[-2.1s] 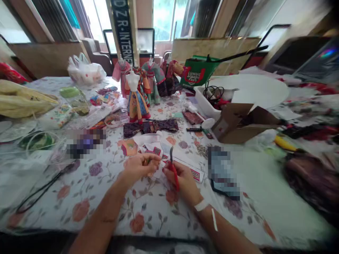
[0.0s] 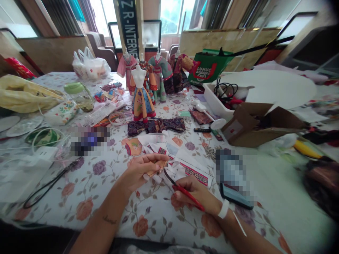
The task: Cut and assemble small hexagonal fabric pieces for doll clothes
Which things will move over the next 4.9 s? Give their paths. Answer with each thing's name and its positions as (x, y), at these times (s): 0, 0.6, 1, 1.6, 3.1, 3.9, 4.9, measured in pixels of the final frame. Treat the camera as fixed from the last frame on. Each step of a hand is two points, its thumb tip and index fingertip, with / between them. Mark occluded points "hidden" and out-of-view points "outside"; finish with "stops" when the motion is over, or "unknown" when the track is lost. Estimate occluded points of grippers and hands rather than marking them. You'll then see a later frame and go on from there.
red-handled scissors: (181, 189) (181, 190) (181, 190) (181, 190) (180, 192) (180, 192) (189, 171)
orange hexagonal fabric piece: (156, 168) (155, 168) (156, 168) (155, 169) (156, 169) (157, 169) (153, 157)
left hand: (161, 167)/(168, 159) (162, 169)/(164, 157) (162, 171)/(166, 159) (162, 172)/(166, 159) (161, 173)/(167, 161) (161, 172)/(167, 160) (153, 149)/(156, 142)
right hand: (172, 193)/(184, 202) (171, 196)/(182, 203) (171, 194)/(182, 204) (171, 196)/(183, 203) (169, 198)/(181, 204) (168, 197)/(182, 204) (177, 177)/(183, 178)

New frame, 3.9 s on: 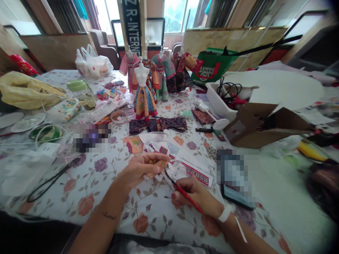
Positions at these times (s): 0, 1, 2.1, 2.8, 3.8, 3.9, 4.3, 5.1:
red-handled scissors: (181, 190) (191, 170) (170, 165) (182, 161) (186, 164) (186, 165) stops
orange hexagonal fabric piece: (158, 167) (155, 155) (159, 162) (162, 157) (167, 167) (168, 171) (170, 175) (166, 167)
left hand: (163, 170)/(169, 159) (154, 148)/(158, 141) (161, 152)/(167, 156) (163, 154)/(163, 150) (172, 154)/(173, 153) (178, 164)/(176, 161) (176, 168)/(175, 162) (176, 171)/(173, 162)
right hand: (169, 195)/(182, 202) (178, 176)/(184, 177) (179, 159)/(169, 170) (176, 160)/(178, 160) (174, 164)/(179, 168) (174, 165)/(177, 167) (174, 169)/(180, 172) (174, 166)/(177, 170)

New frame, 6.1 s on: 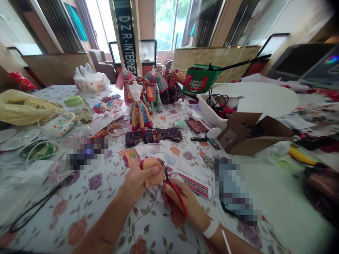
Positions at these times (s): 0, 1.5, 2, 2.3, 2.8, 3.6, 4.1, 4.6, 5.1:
left hand: (161, 167)/(157, 163) (161, 168)/(158, 165) (162, 167)/(157, 167) (162, 167)/(159, 165) (162, 168)/(159, 167) (163, 168)/(158, 170) (163, 170)/(160, 171) (163, 170)/(159, 171) (160, 165)/(158, 165)

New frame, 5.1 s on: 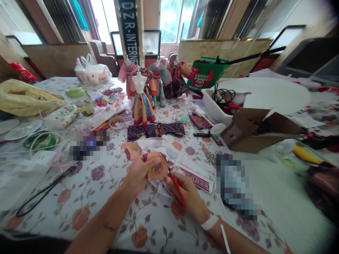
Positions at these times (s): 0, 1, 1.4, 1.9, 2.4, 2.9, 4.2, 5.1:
red-handled scissors: (174, 180) (174, 181) (174, 182) (174, 182) (174, 181) (175, 182) (184, 174) (171, 178)
orange hexagonal fabric piece: (157, 167) (158, 169) (157, 170) (158, 171) (158, 171) (159, 172) (154, 155) (128, 151)
white fabric remnant with red printed strips: (177, 164) (177, 164) (177, 164) (177, 164) (177, 164) (177, 164) (177, 164) (165, 163)
left hand: (164, 158)/(161, 159) (167, 161)/(161, 165) (167, 161)/(160, 166) (166, 161)/(160, 165) (167, 162)/(162, 167) (167, 164)/(164, 170) (147, 148)/(151, 145) (129, 141)/(127, 138)
right hand: (163, 179)/(171, 188) (162, 180)/(170, 187) (162, 180)/(168, 187) (163, 180)/(169, 188) (163, 180)/(171, 190) (165, 177)/(170, 189) (183, 162)/(172, 176) (170, 182)/(172, 177)

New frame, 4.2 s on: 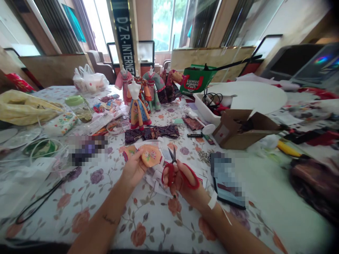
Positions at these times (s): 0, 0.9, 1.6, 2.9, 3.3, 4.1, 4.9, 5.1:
red-handled scissors: (177, 171) (168, 178) (187, 166) (178, 144) (180, 144) (167, 148) (172, 149) (179, 146)
orange hexagonal fabric piece: (150, 156) (126, 151) (129, 181) (122, 175) stops
orange hexagonal fabric piece: (128, 152) (128, 152) (128, 152) (138, 154) (140, 152) (135, 152) stops
white fabric remnant with red printed strips: (164, 165) (161, 163) (164, 159) (164, 146) (165, 145) (161, 145) (163, 142) (164, 142)
left hand: (143, 149)/(147, 146) (126, 143)/(124, 140) (129, 174)/(135, 169) (141, 155)/(143, 154) (144, 155)/(145, 152) (129, 149)/(131, 148) (145, 147)/(146, 142) (129, 146)/(130, 143)
right hand: (177, 160)/(166, 173) (166, 181)/(168, 176) (179, 160)/(182, 161) (179, 145)/(179, 144) (177, 145)/(179, 142) (169, 151)/(169, 149) (173, 151)/(172, 146) (177, 145)/(180, 141)

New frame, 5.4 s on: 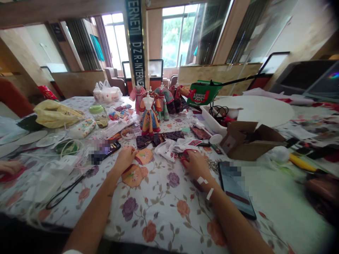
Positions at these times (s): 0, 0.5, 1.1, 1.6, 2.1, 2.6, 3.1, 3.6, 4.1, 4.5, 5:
orange hexagonal fabric piece: (144, 157) (144, 156) (137, 154) (143, 156) (145, 159) (148, 160) (149, 160) (149, 160) (149, 160) (149, 160) (146, 166)
left hand: (137, 151)/(136, 154) (138, 161)/(140, 163) (132, 154)/(130, 156) (144, 163)/(145, 162) (143, 163)/(146, 163) (137, 131)/(137, 129) (141, 131)/(140, 127) (136, 132)/(140, 126) (136, 130)/(140, 127) (139, 145)/(141, 144) (131, 170)/(126, 169)
right hand: (185, 158)/(185, 154) (183, 156)/(183, 154) (182, 159)/(181, 158) (152, 166)/(144, 159) (152, 166)/(148, 165) (153, 168)/(150, 163) (153, 167)/(149, 162) (153, 168)/(149, 162) (153, 167)/(149, 162) (154, 168)/(152, 165) (154, 175)/(149, 172)

